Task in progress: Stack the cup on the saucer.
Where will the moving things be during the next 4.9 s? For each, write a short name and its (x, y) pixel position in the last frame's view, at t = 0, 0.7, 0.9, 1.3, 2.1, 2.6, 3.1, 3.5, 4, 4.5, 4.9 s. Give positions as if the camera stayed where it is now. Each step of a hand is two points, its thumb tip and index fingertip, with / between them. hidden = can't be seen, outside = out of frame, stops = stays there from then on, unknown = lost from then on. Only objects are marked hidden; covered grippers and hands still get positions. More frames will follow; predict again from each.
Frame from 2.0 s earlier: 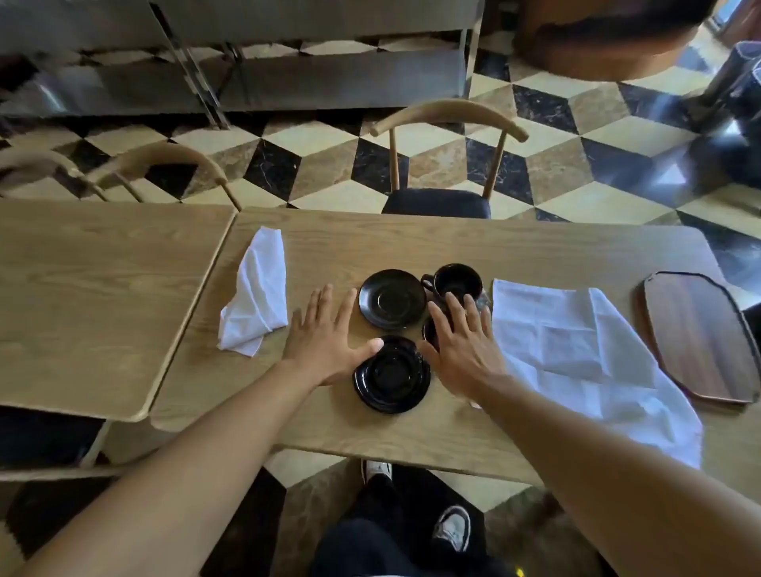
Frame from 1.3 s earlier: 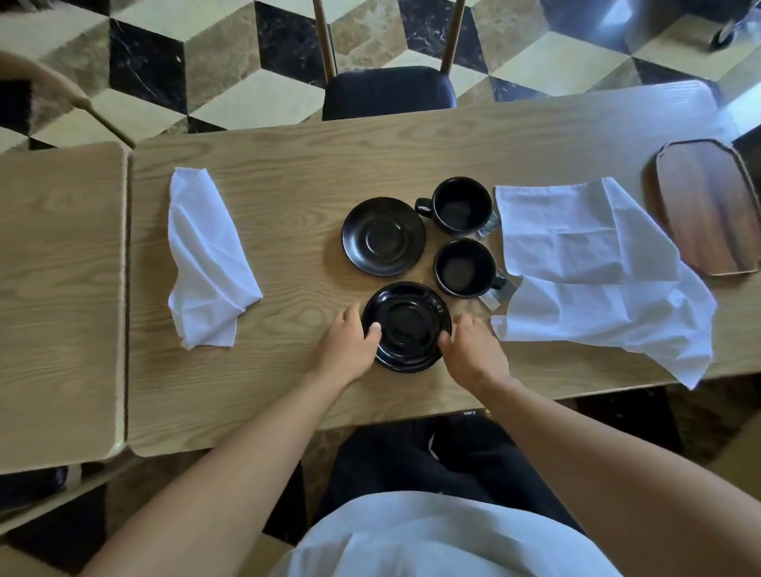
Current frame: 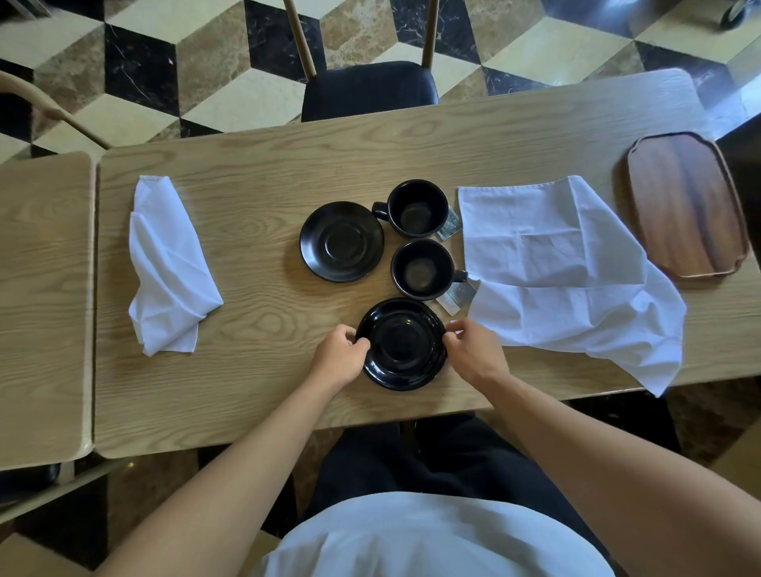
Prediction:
black saucer: (341, 242) (341, 242) (343, 242) (344, 244) (322, 177) (381, 155) (382, 154) (375, 156) stops
black cup: (417, 208) (417, 208) (417, 208) (417, 208) (417, 208) (417, 208) (417, 208) (417, 208) (418, 207) (404, 175) (374, 139)
left hand: (364, 338)/(358, 332) (353, 259)/(346, 251) (328, 245)/(321, 240) (311, 254)/(299, 247) (291, 184)/(298, 191) (353, 166)/(353, 166) (351, 182)/(335, 175) (342, 198)/(336, 179) (386, 207)/(390, 203) (363, 181)/(369, 175) (337, 153)/(345, 144)
right hand: (452, 336)/(446, 334) (423, 246)/(414, 247) (374, 236)/(377, 251) (352, 248)/(367, 248) (345, 163)/(356, 165) (431, 151)/(428, 157) (426, 159)/(419, 170) (422, 166)/(407, 160) (450, 174)/(440, 204) (429, 146)/(429, 176) (397, 113)/(397, 144)

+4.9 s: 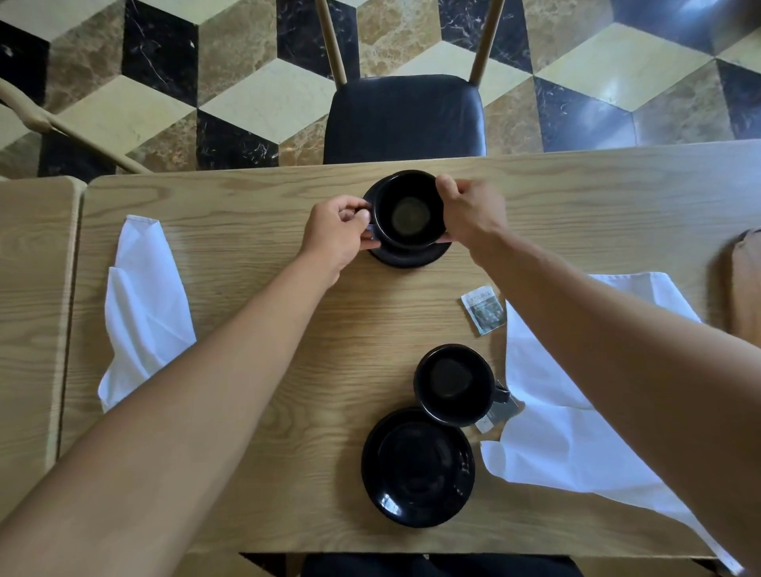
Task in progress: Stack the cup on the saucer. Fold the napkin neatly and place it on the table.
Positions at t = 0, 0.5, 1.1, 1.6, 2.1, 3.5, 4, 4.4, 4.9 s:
black cup: (454, 384) (454, 384) (454, 384) (456, 389) (428, 425) (416, 476) stops
left hand: (361, 218)/(372, 212) (356, 218)/(366, 211) (342, 265)/(340, 234) (414, 369)/(431, 359) (380, 407)/(405, 388) (376, 467)/(363, 434) (375, 465)/(363, 432) (314, 468)/(310, 445) (128, 464)/(135, 458)
right hand: (442, 178)/(436, 213) (436, 178)/(430, 213) (467, 207)/(459, 235) (504, 367)/(498, 398) (474, 407)/(470, 444) (458, 464)/(453, 455) (459, 464)/(463, 497) (402, 432)/(411, 393) (204, 437)/(209, 413)

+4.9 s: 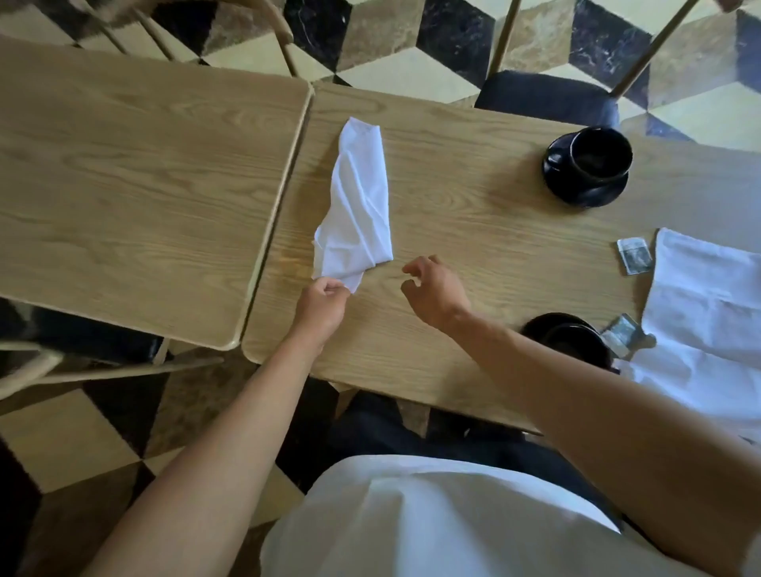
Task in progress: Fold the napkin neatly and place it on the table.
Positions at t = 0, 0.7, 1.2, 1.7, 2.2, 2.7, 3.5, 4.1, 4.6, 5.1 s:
white cloth napkin: (356, 208) (355, 208) (361, 212) (383, 224) (371, 222) (377, 195) outside (379, 115) (366, 268) (373, 256)
left hand: (345, 288)/(349, 286) (331, 265)/(324, 269) (334, 267)/(337, 270) (374, 228)/(370, 206) (387, 264)/(359, 276) (289, 216)/(299, 223) outside (190, 147)/(218, 161) (237, 279)/(250, 289) (269, 207)/(270, 204)
right hand: (408, 283)/(406, 271) (353, 250)/(362, 252) (368, 246)/(394, 244) (426, 259)/(410, 256) (460, 215)/(448, 178) (511, 161)/(497, 120) outside (555, 163)/(536, 176) (492, 291)/(505, 317) (474, 204)/(473, 207)

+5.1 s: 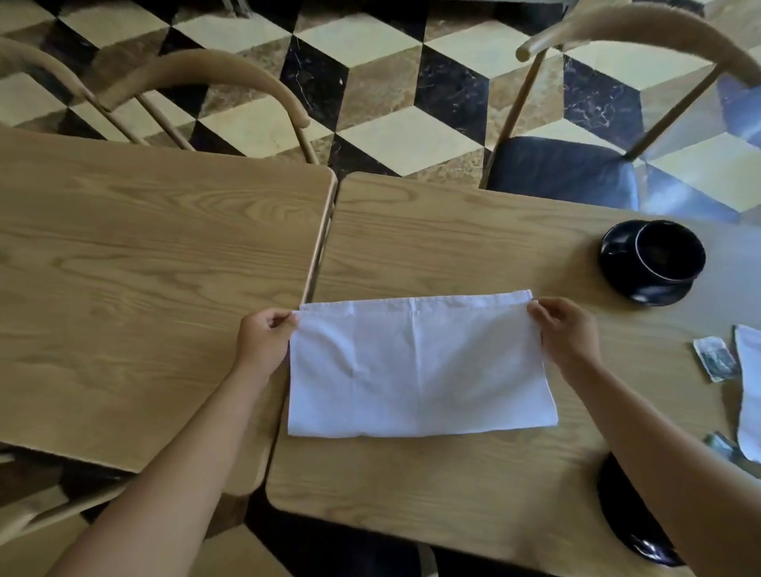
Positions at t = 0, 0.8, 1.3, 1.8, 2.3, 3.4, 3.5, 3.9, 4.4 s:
white cloth napkin: (417, 366) (419, 361) (416, 360) (420, 359) (415, 357) (421, 349) (421, 349) (421, 349) (432, 379)
left hand: (297, 317)/(298, 315) (302, 309)/(303, 309) (309, 320)/(295, 300) (343, 414)/(325, 376) (360, 423)/(325, 374) (391, 362)/(377, 317) (413, 366)/(409, 325) (535, 393)/(561, 407) (544, 406)/(551, 403)
right hand: (530, 306)/(529, 308) (527, 289)/(528, 291) (505, 303)/(512, 294) (343, 404)/(346, 368) (505, 373)/(516, 334) (524, 361)/(545, 341) (532, 391)/(550, 377) (556, 418)/(559, 426) (553, 413)/(556, 419)

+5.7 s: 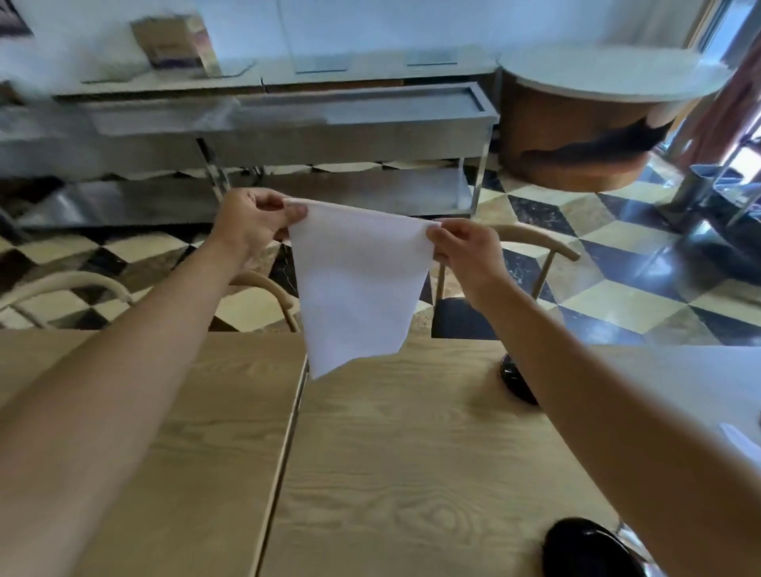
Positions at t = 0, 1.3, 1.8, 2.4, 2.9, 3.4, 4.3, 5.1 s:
white cloth napkin: (359, 281) (397, 479) (399, 458) (397, 453) (397, 456) (398, 458) (396, 456) (396, 450)
left hand: (308, 210)/(300, 206) (344, 492)/(347, 493) (350, 414)/(349, 417) (396, 472)/(379, 443) (403, 492)/(375, 446) (354, 518)/(353, 510) (345, 470)/(347, 471) (348, 422)/(342, 428)
right hand: (430, 231)/(426, 232) (451, 483)/(454, 483) (436, 406)/(437, 405) (401, 459)/(401, 435) (412, 467)/(426, 429) (444, 510)/(446, 502) (457, 472)/(452, 470) (443, 417)/(446, 422)

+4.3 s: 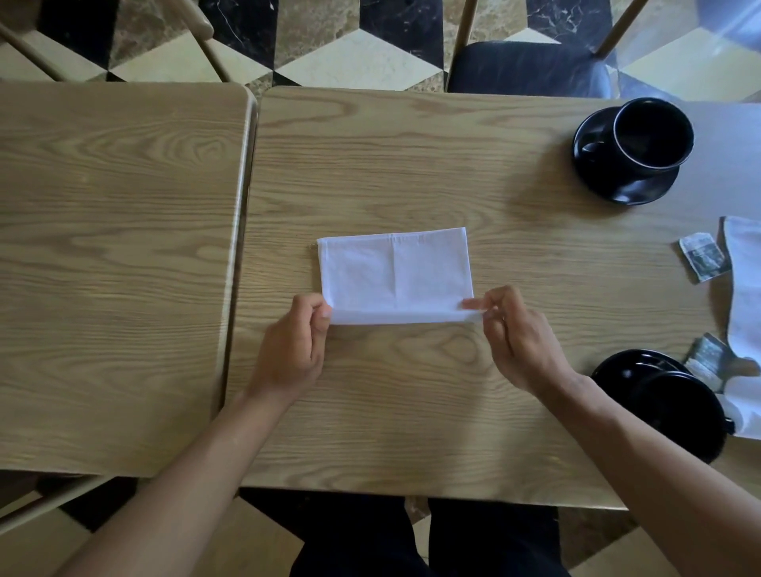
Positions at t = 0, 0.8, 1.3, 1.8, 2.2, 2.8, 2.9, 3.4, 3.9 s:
white cloth napkin: (397, 278) (395, 267) (394, 267) (397, 269) (401, 268) (380, 319) (381, 326) (383, 328) (388, 335)
left hand: (320, 305)/(323, 303) (323, 232)/(314, 241) (369, 265)/(357, 224) (392, 283)/(359, 230) (365, 269)/(346, 232) (347, 385)/(340, 363) (349, 392)/(334, 366) (340, 381)/(339, 331) (350, 365)/(362, 352)
right hand: (491, 304)/(482, 301) (471, 225)/(473, 232) (396, 255)/(394, 239) (420, 271)/(436, 225) (441, 274)/(457, 233) (400, 362)/(412, 345) (397, 376)/(404, 381) (396, 377)/(423, 322) (441, 379)/(414, 343)

